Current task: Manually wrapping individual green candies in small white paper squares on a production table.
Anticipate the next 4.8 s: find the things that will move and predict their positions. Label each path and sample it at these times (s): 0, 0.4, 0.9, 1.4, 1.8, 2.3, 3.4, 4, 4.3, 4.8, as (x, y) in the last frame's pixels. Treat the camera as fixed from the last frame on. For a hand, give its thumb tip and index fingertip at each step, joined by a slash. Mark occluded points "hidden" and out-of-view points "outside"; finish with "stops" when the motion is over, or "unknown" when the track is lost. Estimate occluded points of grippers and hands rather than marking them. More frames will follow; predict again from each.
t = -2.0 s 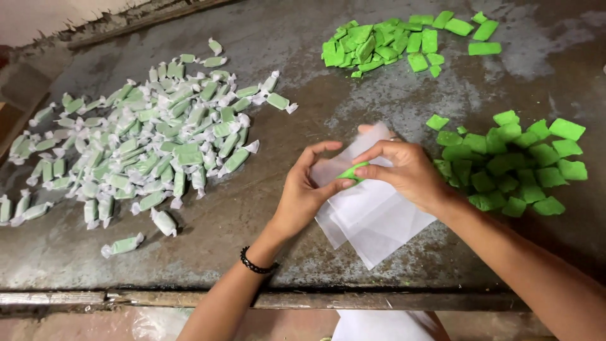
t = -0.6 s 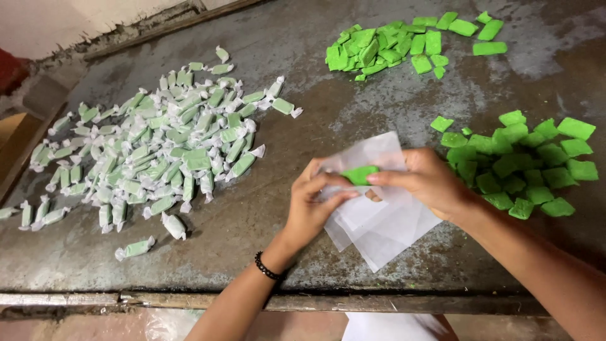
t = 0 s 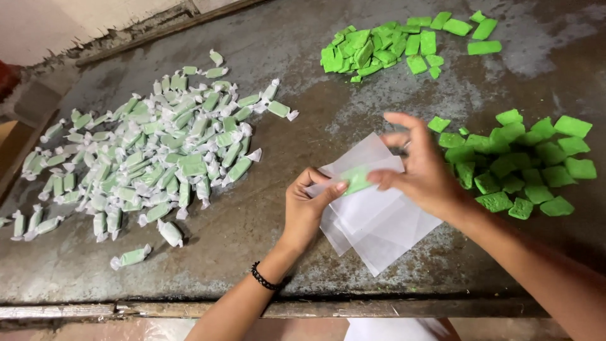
green candy piece: (356, 179) (362, 179) (358, 197) (367, 186) (376, 194) (136, 95) hidden hidden hidden hidden
white paper wrapper: (360, 170) (362, 171) (361, 193) (367, 186) (376, 194) (136, 95) hidden hidden hidden hidden
green candy piece: hidden hidden hidden hidden hidden hidden hidden hidden (357, 155) (367, 178)
white paper wrapper: hidden hidden (368, 188) (368, 188) (368, 188) (368, 188) (496, 51) (483, 67) (396, 141) (358, 173)
handful of green candies: (342, 57) (342, 57) (342, 57) (342, 57) (342, 57) (342, 57) (359, 51) (376, 117) stops
left hand: (347, 183)/(330, 185) (350, 191)/(321, 152) (361, 209)/(358, 190) (353, 204)/(354, 181) (364, 211)/(354, 215) (335, 190)/(325, 187) (374, 66)/(339, 20) (365, 146)/(361, 105) (360, 176)/(359, 130) (354, 194)/(307, 141)
right hand: (375, 177)/(396, 115) (375, 183)/(389, 105) (371, 189)/(367, 184) (385, 167)/(387, 166) (382, 170)/(391, 163) (412, 141)/(414, 134) (504, 72)/(513, 60) (487, 79)/(494, 70) (408, 141)/(402, 137) (381, 176)/(377, 175)

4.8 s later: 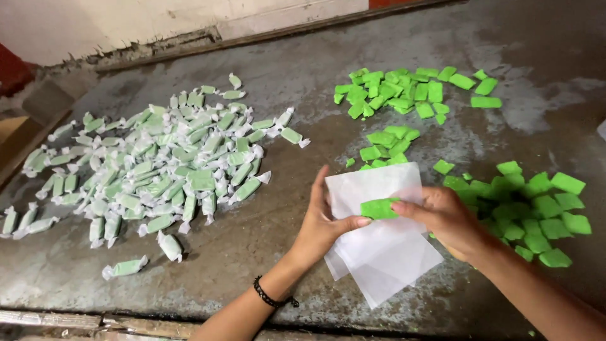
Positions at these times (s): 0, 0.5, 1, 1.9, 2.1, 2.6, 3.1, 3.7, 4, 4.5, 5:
green candy piece: (380, 208) (378, 206) (384, 204) (379, 223) (382, 216) (381, 206) (328, 130) hidden hidden hidden hidden
white paper wrapper: (376, 202) (377, 200) (382, 200) (380, 217) (383, 215) (380, 205) (327, 125) hidden hidden hidden hidden
white paper wrapper: hidden hidden hidden hidden hidden (368, 218) (368, 218) (376, 220) (375, 211) (379, 206) (383, 213)
white paper square: (393, 268) (393, 268) (393, 268) (393, 268) (393, 268) (393, 268) (393, 268) (399, 268) (411, 287) stops
left hand: (369, 222)/(324, 167) (370, 213)/(363, 193) (334, 195)/(336, 179) (375, 216)/(370, 203) (383, 237)/(377, 210) (365, 216)/(370, 218) (316, 179)/(317, 147) (359, 210)/(350, 189) (350, 201)/(351, 195) (344, 194)/(346, 196) (353, 206)/(352, 200)
right hand: (394, 208)/(388, 206) (390, 207)/(396, 213) (395, 205)/(399, 209) (398, 223)/(387, 215) (394, 211)/(391, 206) (407, 193)/(409, 196) (408, 192)/(405, 196) (394, 211)/(398, 179) (397, 204)/(419, 215) (402, 197)/(429, 209) (405, 200)/(420, 211)

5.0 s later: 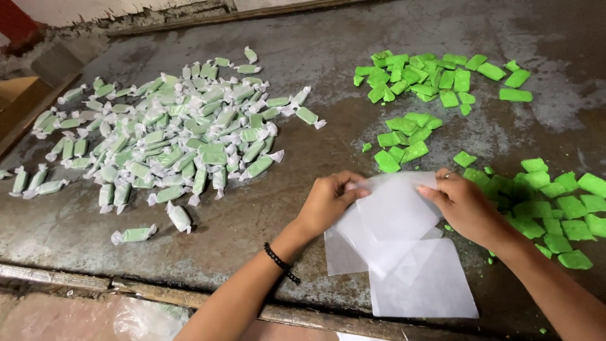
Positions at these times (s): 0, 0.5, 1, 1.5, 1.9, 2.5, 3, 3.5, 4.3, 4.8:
green candy piece: hidden hidden (434, 164) (419, 190) (414, 197) (409, 189) (411, 188) (409, 187) (406, 193) (403, 191)
white paper wrapper: (398, 203) (468, 134) (420, 147) (420, 183) (408, 188) (409, 188) (416, 184) (414, 187) (418, 187) (403, 181)
left hand: (367, 193)/(366, 187) (402, 179)/(395, 142) (448, 214)/(443, 177) (395, 199)/(398, 176) (401, 199)/(399, 170) (392, 184)/(383, 160) (399, 191)/(394, 173) (397, 187)/(392, 180) (408, 204)/(405, 181) (399, 185)/(384, 177)
right hand: (421, 191)/(436, 204) (490, 144)/(490, 138) (434, 165)/(432, 170) (427, 198)/(418, 177) (421, 198)/(414, 185) (416, 205)/(408, 187) (422, 196)/(421, 189) (423, 190)/(423, 190) (418, 190)/(418, 184) (430, 181)/(436, 187)

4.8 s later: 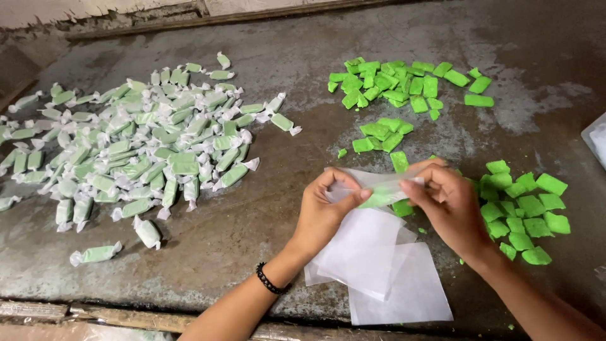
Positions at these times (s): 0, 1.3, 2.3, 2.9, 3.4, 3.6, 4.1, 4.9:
green candy piece: (378, 197) (397, 212) hidden hidden hidden hidden hidden hidden
white paper wrapper: (377, 188) (397, 212) hidden hidden hidden hidden hidden hidden
green candy piece: (402, 207) (402, 207) (387, 192) (378, 188) (367, 195) (370, 192) (366, 189) (384, 187)
white paper wrapper: (360, 246) (360, 246) (360, 209) (374, 186) (374, 176) (375, 183) (374, 183) (393, 188)
left hand: (373, 192)/(359, 184) (391, 234)/(372, 225) (348, 190)/(335, 195) (351, 173)/(346, 157) (366, 197)/(353, 150) (369, 183)/(359, 159) (367, 189)/(355, 148) (358, 195)/(363, 159)
right hand: (403, 187)/(409, 192) (404, 193)/(418, 188) (406, 192)/(404, 189) (394, 183)/(394, 176) (380, 189)/(392, 176) (388, 190)/(391, 190) (392, 190)/(389, 198) (407, 189)/(399, 176)

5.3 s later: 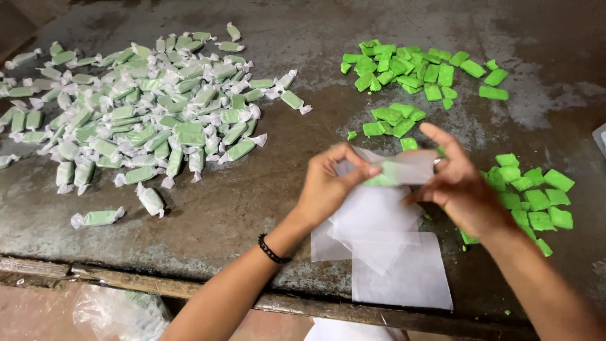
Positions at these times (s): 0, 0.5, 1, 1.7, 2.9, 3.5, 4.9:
green candy piece: (381, 175) (395, 184) (402, 171) (174, 34) hidden hidden hidden
white paper wrapper: (390, 169) (397, 183) (402, 171) (174, 34) hidden hidden hidden
green candy piece: (409, 145) (409, 145) (409, 145) (409, 145) (385, 180) (382, 179) (399, 187)
white paper wrapper: hidden hidden (377, 210) (377, 210) (375, 179) (380, 179) (397, 180)
left hand: (377, 171)/(366, 173) (390, 194)/(390, 181) (382, 171)/(366, 196) (363, 198)/(350, 176) (383, 186)/(380, 153) (379, 173)/(376, 142) (389, 183)/(392, 175)
right hand: (429, 180)/(424, 130) (409, 193)/(415, 180) (428, 167)/(433, 168) (424, 179)/(406, 177) (386, 184)/(413, 136) (391, 179)/(390, 172) (412, 181)/(412, 174)

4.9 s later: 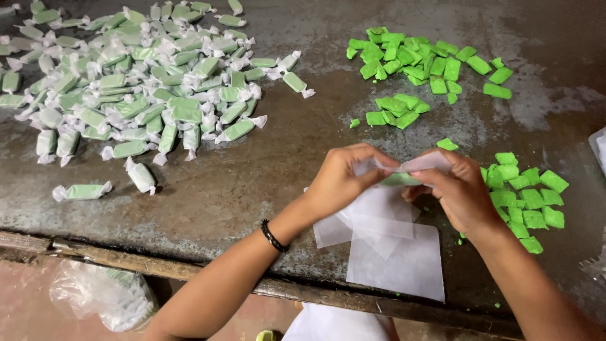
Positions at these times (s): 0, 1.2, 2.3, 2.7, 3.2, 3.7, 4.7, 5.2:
green candy piece: hidden hidden (454, 175) (401, 205) (412, 178) (410, 174) (399, 192) (404, 179)
white paper wrapper: (381, 216) (381, 216) (356, 167) (365, 208) (388, 178) (399, 172) (382, 173) (388, 180)
left hand: (391, 174)/(396, 166) (304, 92)/(293, 74) (361, 155)/(353, 164) (389, 171)/(393, 178) (405, 178)/(400, 152) (397, 178)/(395, 143) (405, 180)/(386, 119) (393, 184)/(392, 174)
right hand: (413, 174)/(413, 166) (419, 144)/(419, 135) (454, 162)/(449, 154) (412, 198)/(408, 186) (423, 175)/(440, 149) (413, 185)/(425, 162) (412, 187)/(420, 159) (439, 185)/(441, 179)

